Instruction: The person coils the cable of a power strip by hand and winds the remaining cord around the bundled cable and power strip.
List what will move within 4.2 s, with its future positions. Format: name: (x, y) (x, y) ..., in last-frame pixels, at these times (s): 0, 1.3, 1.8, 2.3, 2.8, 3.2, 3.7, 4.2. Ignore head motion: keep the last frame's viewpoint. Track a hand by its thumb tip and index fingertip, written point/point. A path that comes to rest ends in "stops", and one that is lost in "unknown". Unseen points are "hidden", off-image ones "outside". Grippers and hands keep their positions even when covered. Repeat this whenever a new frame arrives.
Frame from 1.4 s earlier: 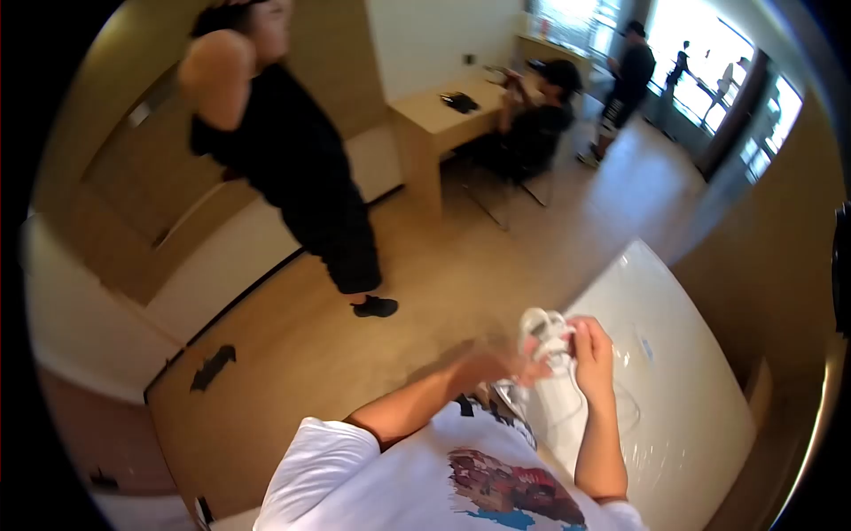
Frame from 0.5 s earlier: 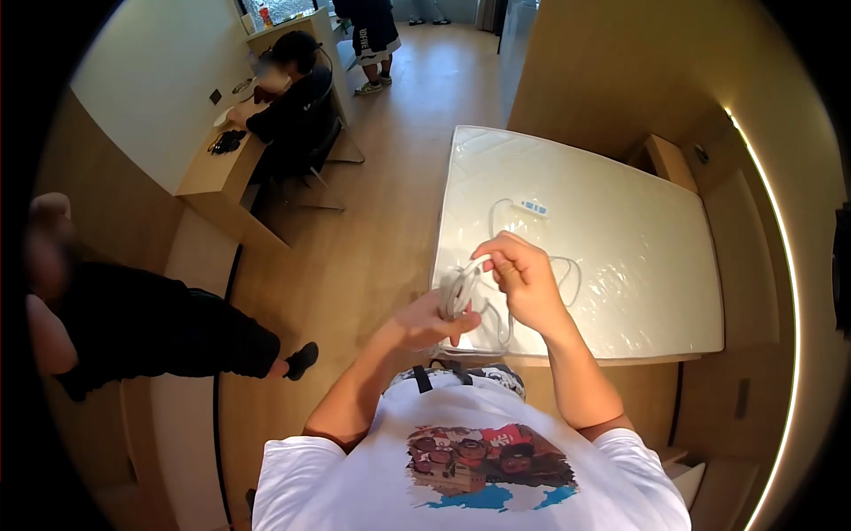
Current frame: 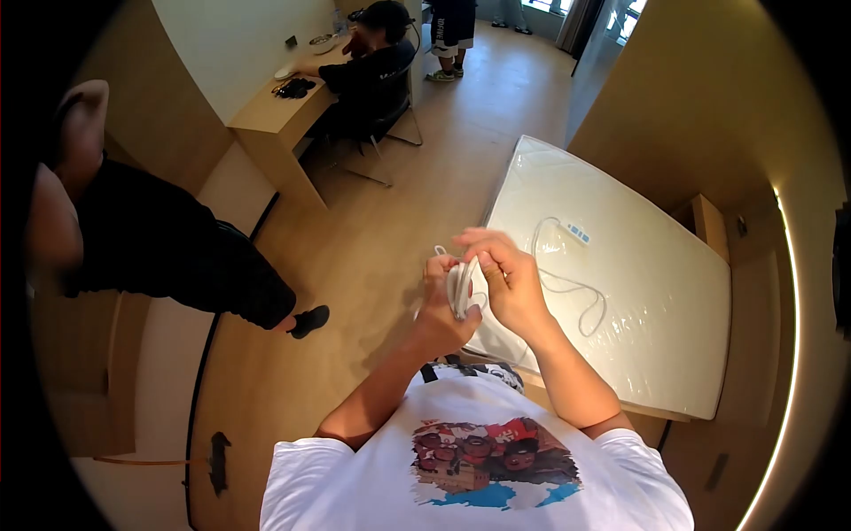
white power strip with cable: (460, 288) (446, 242) (396, 213) (401, 190) (432, 205) (419, 222) (375, 253) (469, 246)
left hand: (476, 304)/(460, 263) (443, 202)/(451, 215) (362, 172)/(372, 184) (358, 165)/(371, 172) (403, 182)/(410, 172) (474, 220)/(469, 219) (434, 235)/(426, 225) (451, 254)/(449, 235)
right hand: (480, 257)/(463, 255) (500, 293)/(483, 300) (517, 269)/(518, 275) (500, 285)/(504, 285) (535, 262)/(526, 283) (486, 296)/(486, 320) (462, 299)/(465, 300) (469, 296)/(468, 301)

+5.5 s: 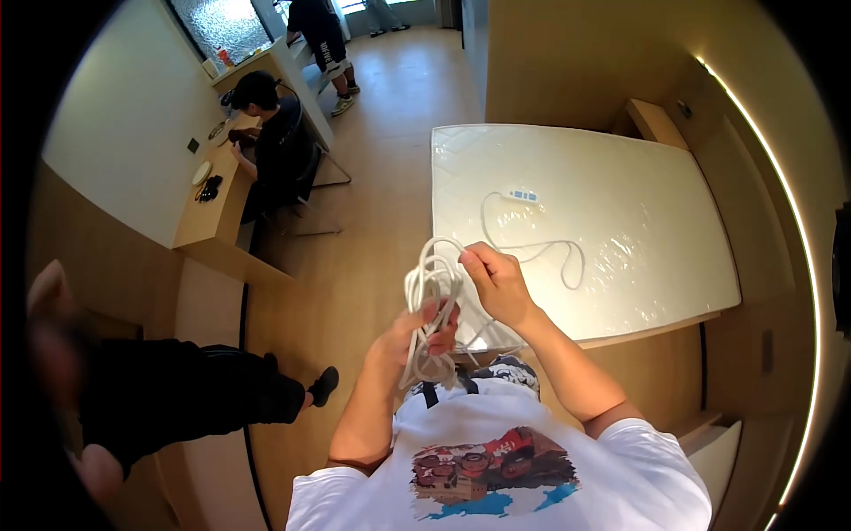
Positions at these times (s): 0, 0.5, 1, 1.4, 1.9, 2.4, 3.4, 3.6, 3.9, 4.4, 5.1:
white power strip with cable: (432, 292) (421, 278) (430, 297) (419, 290) (383, 278) (314, 287) (407, 329) (393, 313) (405, 314) (397, 304) (294, 319)
left hand: (432, 304)/(456, 318) (436, 298)/(448, 277) (440, 336)/(447, 317) (443, 314)/(447, 279) (347, 262)/(351, 248) (282, 269)/(295, 278) (408, 360)/(441, 342) (386, 347)/(423, 321) (392, 322)/(436, 324) (418, 326)/(419, 295) (241, 332)/(245, 309)
right hand: (465, 256)/(463, 260) (449, 279)/(445, 241) (449, 263)/(431, 239) (442, 289)/(440, 247) (477, 287)/(441, 314) (505, 297)/(508, 297) (417, 284)/(428, 256) (457, 267)/(443, 281) (441, 270)/(447, 282) (416, 315)/(403, 276) (419, 330)/(430, 333)

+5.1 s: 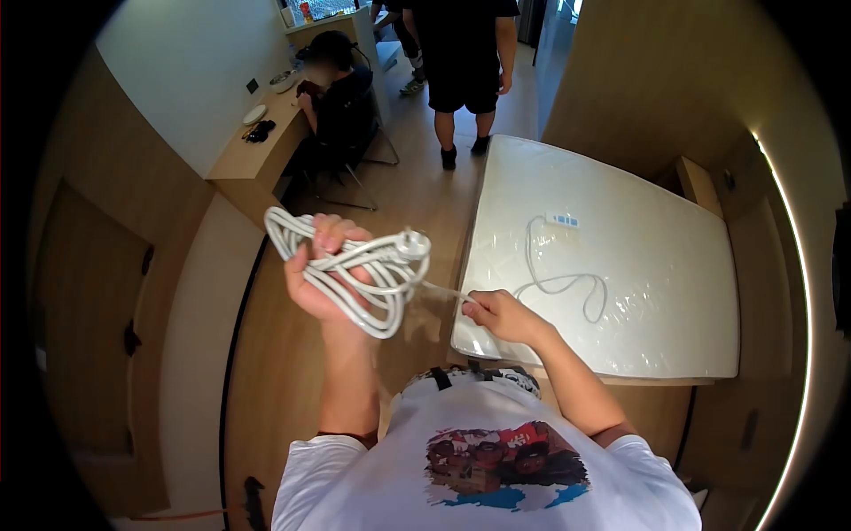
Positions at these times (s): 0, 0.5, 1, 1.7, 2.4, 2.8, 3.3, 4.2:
white power strip with cable: (352, 263) (347, 246) (455, 257) (469, 288) (491, 298) (485, 303) (364, 275) (341, 285)
left hand: (301, 256)/(313, 234) (328, 217)/(335, 222) (482, 261)/(470, 253) (469, 310)/(502, 292) (500, 334)/(505, 298) (498, 330)/(498, 299) (329, 254)/(350, 226) (309, 274)/(328, 246)
right hand: (467, 311)/(473, 317) (515, 316)/(523, 313) (522, 298)/(522, 285) (507, 289)/(502, 270) (532, 249)/(507, 248) (530, 259)/(503, 254) (473, 323)/(476, 335) (556, 266)/(540, 269)

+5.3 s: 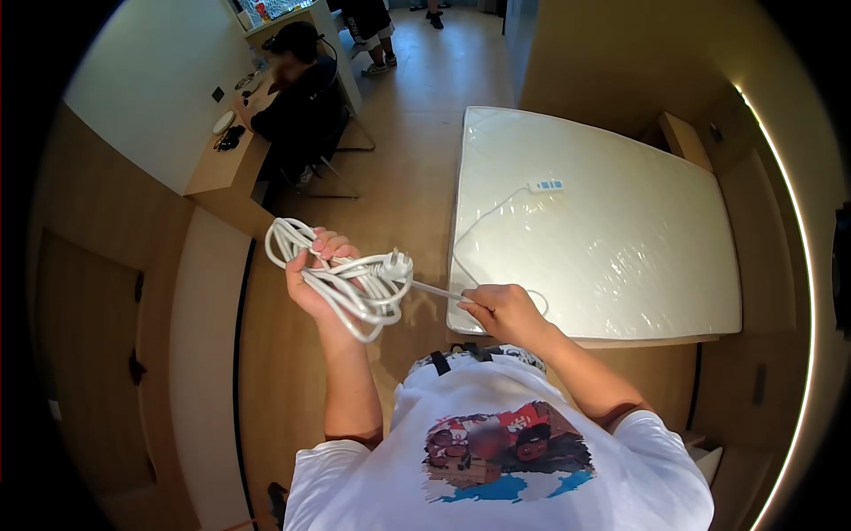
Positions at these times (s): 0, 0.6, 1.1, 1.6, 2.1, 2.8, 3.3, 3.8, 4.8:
white power strip with cable: (340, 276) (287, 272) (461, 275) (463, 292) (470, 308) (395, 270) (457, 281) (456, 282) (465, 298)
left hand: (302, 253)/(314, 233) (257, 251)/(259, 238) (469, 279)/(478, 277) (482, 317)/(494, 311) (497, 330)/(496, 304) (367, 239)/(380, 237) (463, 281)/(478, 274) (467, 312)/(483, 288) (474, 346)/(488, 319)
right hand: (466, 308)/(468, 302) (491, 298)/(494, 298) (474, 292)/(483, 267) (475, 281)/(492, 246) (481, 277)/(488, 254) (504, 337)/(503, 333) (480, 289)/(479, 272) (465, 281)/(474, 214) (486, 234)/(483, 246)

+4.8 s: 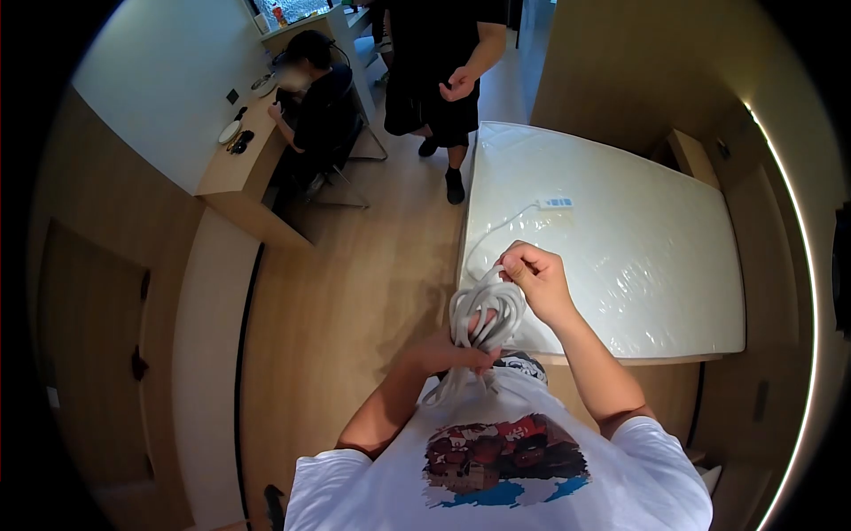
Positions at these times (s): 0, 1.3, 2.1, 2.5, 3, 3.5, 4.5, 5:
white power strip with cable: (480, 319) (465, 305) (473, 302) (473, 298) (308, 269) (375, 261) (469, 304) (463, 315)
left hand: (487, 365)/(501, 339) (460, 337)/(495, 293) (468, 336)/(487, 278) (478, 320)/(493, 271) (263, 275)/(262, 218) (383, 242)/(375, 236) (454, 318)/(498, 305) (436, 309)/(504, 318)
right hand: (503, 258)/(499, 269) (509, 278)/(507, 264) (510, 271)/(511, 274) (514, 280)/(506, 261) (480, 326)/(487, 325) (532, 300)/(546, 289) (507, 263)/(511, 225) (534, 224)/(521, 247)

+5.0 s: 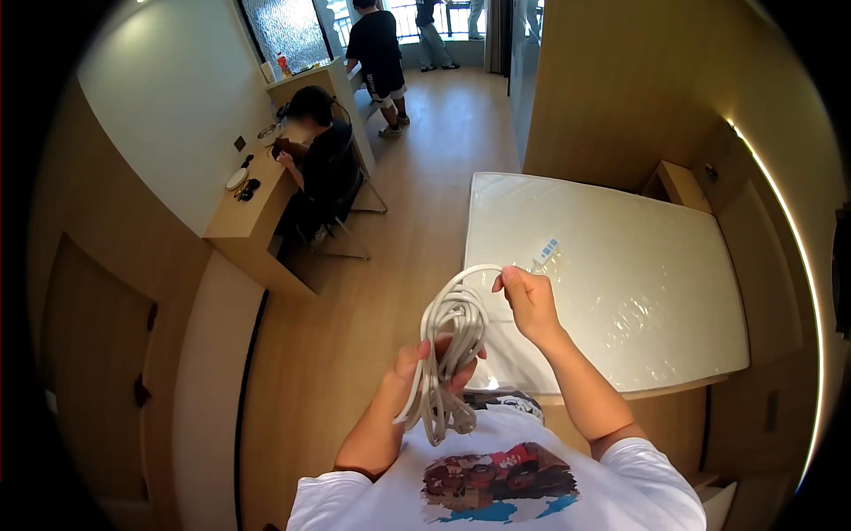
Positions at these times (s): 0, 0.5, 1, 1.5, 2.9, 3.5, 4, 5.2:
white power strip with cable: (445, 352) (443, 335) (439, 336) (421, 322) (415, 321) (408, 317) (408, 321) (349, 326)
left hand: (419, 345)/(483, 354) (439, 353)/(470, 336) (451, 347)/(461, 332) (431, 340)/(439, 316) (427, 332)/(427, 308) (422, 321)/(414, 304) (406, 328)/(420, 307) (316, 317)/(337, 283)
right hand: (506, 269)/(498, 290) (480, 317)/(478, 303) (453, 361)/(465, 323) (451, 342)/(456, 311) (479, 362)/(450, 325) (460, 369)/(431, 327) (455, 342)/(439, 326) (472, 361)/(480, 360)

